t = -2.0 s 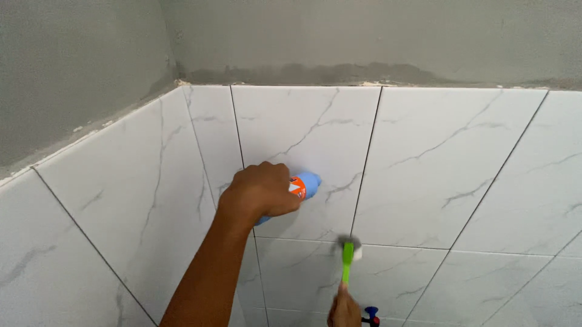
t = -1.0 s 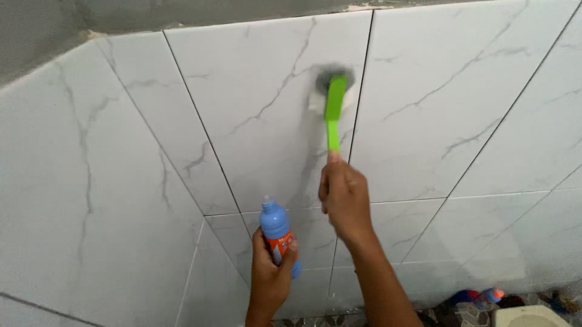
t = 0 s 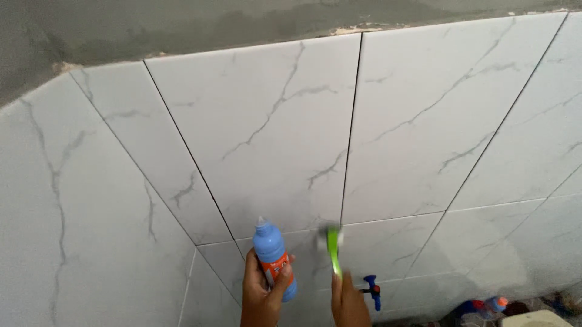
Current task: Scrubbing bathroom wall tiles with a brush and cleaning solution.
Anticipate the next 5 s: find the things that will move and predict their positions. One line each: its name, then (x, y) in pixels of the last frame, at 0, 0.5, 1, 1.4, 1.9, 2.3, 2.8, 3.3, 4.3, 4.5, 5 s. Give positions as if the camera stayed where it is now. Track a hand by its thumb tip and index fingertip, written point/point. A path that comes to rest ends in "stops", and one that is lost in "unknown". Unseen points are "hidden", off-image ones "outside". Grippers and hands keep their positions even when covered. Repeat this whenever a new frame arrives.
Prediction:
blue cleaner bottle with orange label: (275, 261) (282, 259) (281, 267) (274, 273) (273, 281) (264, 291) (264, 292) (255, 298) (227, 319) (221, 325) (217, 323)
green scrub brush: (336, 262) (339, 157) (341, 225) (334, 218) (339, 172) (330, 290) (315, 235) (302, 158) (305, 276) (301, 229) (299, 281)
left hand: (288, 268)/(275, 245) (295, 268)/(282, 244) (293, 276)/(280, 249) (286, 284)/(273, 254) (285, 293)/(273, 259) (275, 304)/(264, 269) (276, 305)/(263, 269) (269, 309)/(255, 272) (242, 325)/(235, 301) outside/(224, 305) outside/(220, 305)
right hand: (336, 277)/(336, 285) (336, 180)/(340, 185) (340, 245)/(340, 251) (331, 231)/(330, 236) (338, 189)/(318, 198) (333, 307)/(328, 320) (316, 255)/(311, 272) (305, 175)/(296, 200) (306, 293)/(303, 315) (302, 248)/(296, 267) (300, 299)/(298, 319)

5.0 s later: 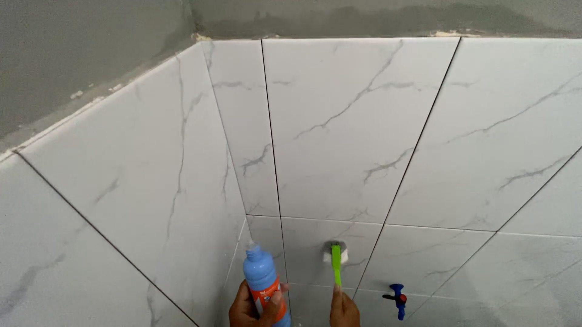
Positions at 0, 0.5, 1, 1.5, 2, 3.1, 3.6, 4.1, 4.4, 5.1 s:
blue cleaner bottle with orange label: (266, 289) (262, 291) (263, 292) (269, 289) (267, 291) (268, 289) (280, 270) (313, 271) (362, 260) (371, 269)
green scrub brush: (337, 273) (347, 204) (349, 159) (333, 219) (304, 269) (291, 171) (280, 211) (292, 239) (286, 199) (292, 186)
left hand: (278, 299)/(270, 275) (277, 298)/(269, 280) (278, 300)/(267, 279) (283, 298)/(273, 276) (280, 296)/(271, 277) (280, 305)/(272, 270) (290, 272)/(290, 258) (314, 291)/(306, 281) (295, 241)/(301, 231) (298, 223)/(283, 198)
right hand: (337, 291)/(332, 309) (346, 222)/(337, 243) (348, 179)/(341, 206) (333, 235)/(324, 251) (304, 286)/(301, 291) (293, 190)/(277, 213) (283, 224)/(272, 240) (303, 270)/(302, 259) (355, 245)/(355, 236) (358, 254)/(367, 241)

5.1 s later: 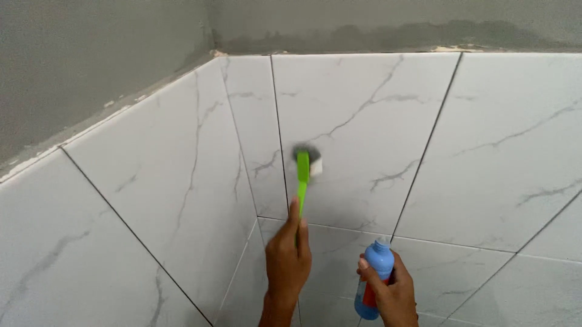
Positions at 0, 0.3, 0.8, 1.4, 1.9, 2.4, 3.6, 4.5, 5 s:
blue cleaner bottle with orange label: (375, 279) (375, 279) (363, 275) (371, 278) (378, 281) (381, 280) (386, 283) (390, 283) (393, 288)
green scrub brush: (301, 193) (305, 260) (299, 219) (288, 205) (296, 173) (302, 225) (304, 261) (316, 167) (330, 237)
left hand: (304, 227)/(292, 203) (308, 290)/(302, 266) (303, 251)/(294, 226) (293, 238)/(284, 214) (298, 210)/(289, 184) (305, 256)/(298, 232) (304, 283)/(300, 259) (319, 200)/(309, 174) (332, 264)/(324, 240)
right hand: (362, 262)/(373, 252) (361, 266)/(373, 249) (350, 258)/(362, 244) (357, 264)/(372, 249) (363, 269)/(377, 256) (369, 268)/(383, 259) (375, 263)/(384, 258) (380, 264)/(390, 261) (382, 271)/(391, 268)

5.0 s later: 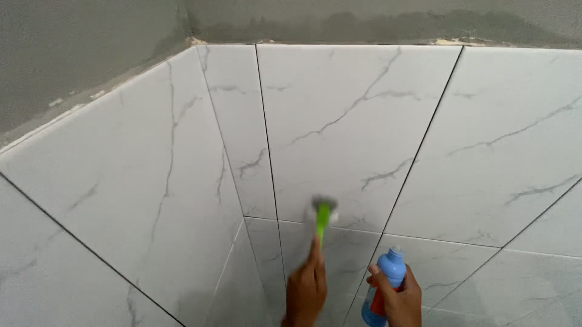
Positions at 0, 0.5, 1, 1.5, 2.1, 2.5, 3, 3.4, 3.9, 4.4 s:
blue cleaner bottle with orange label: (384, 287) (409, 294) (419, 300) (445, 251) (558, 108) (572, 64) (551, 80) (554, 82) outside outside
green scrub brush: (319, 235) (319, 270) (335, 253) (350, 198) (378, 137) (354, 243) (360, 244) (409, 146) (398, 203) (439, 188)
left hand: (321, 263)/(314, 239) (320, 291)/(315, 272) (338, 278)/(331, 254) (353, 233)/(345, 203) (376, 185)/(368, 147) (351, 267)/(353, 246) (363, 271)/(354, 245) (411, 190)/(400, 154) (402, 241)/(389, 204) (443, 234)/(421, 193)
right hand: (374, 269)/(381, 266) (397, 278)/(408, 275) (406, 282)/(420, 278) (432, 233)/(446, 219) (510, 90)/(573, 65) (518, 53)/outside (508, 73)/outside (525, 92)/outside (559, 92)/outside (571, 91)/outside

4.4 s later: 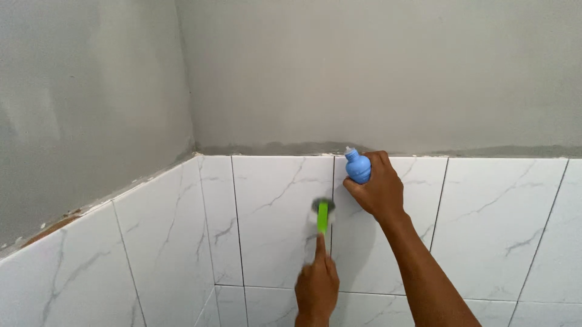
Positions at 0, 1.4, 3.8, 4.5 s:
blue cleaner bottle with orange label: (360, 174) (362, 161) hidden (362, 174)
green scrub brush: (322, 232) (313, 253) (280, 204) (298, 188)
left hand: (327, 256)/(316, 236) (317, 274)/(307, 254) (285, 230)/(277, 208) (302, 215)/(294, 191)
right hand: (349, 181)/(363, 159) (349, 169)/(352, 163) unknown

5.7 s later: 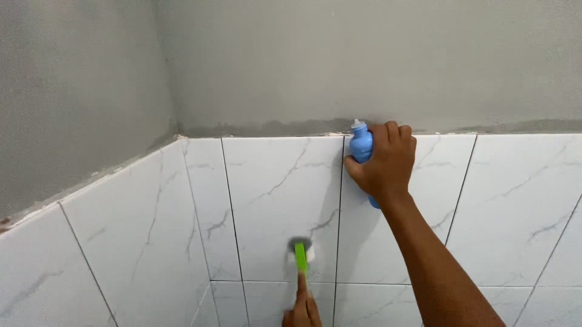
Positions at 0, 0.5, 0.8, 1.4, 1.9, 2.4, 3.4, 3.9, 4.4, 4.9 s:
blue cleaner bottle with orange label: (366, 160) (363, 163) (364, 159) (368, 161) (370, 164) (370, 163) (369, 169) (376, 168) (376, 169) (381, 167)
green scrub brush: (302, 270) (308, 219) (312, 231) (325, 237) (332, 225) (320, 164) (271, 158) (321, 168) (283, 179) (230, 170)
left hand: (309, 293)/(298, 270) (316, 245)/(303, 220) (318, 258)/(305, 232) (330, 260)/(318, 236) (334, 250)/(323, 226) (327, 193)/(317, 170) (277, 188)/(265, 160) (320, 197)/(310, 169) (285, 210)/(276, 177) (239, 193)/(227, 172)
right hand: (352, 155)/(368, 130) (352, 159)/(366, 139) (356, 158)/(370, 136) (359, 160)/(369, 137) (358, 161)/(371, 135) (357, 161)/(370, 137) (353, 164)/(368, 135) (359, 167)/(375, 136) (358, 164)/(378, 136) (359, 161)/(379, 134)

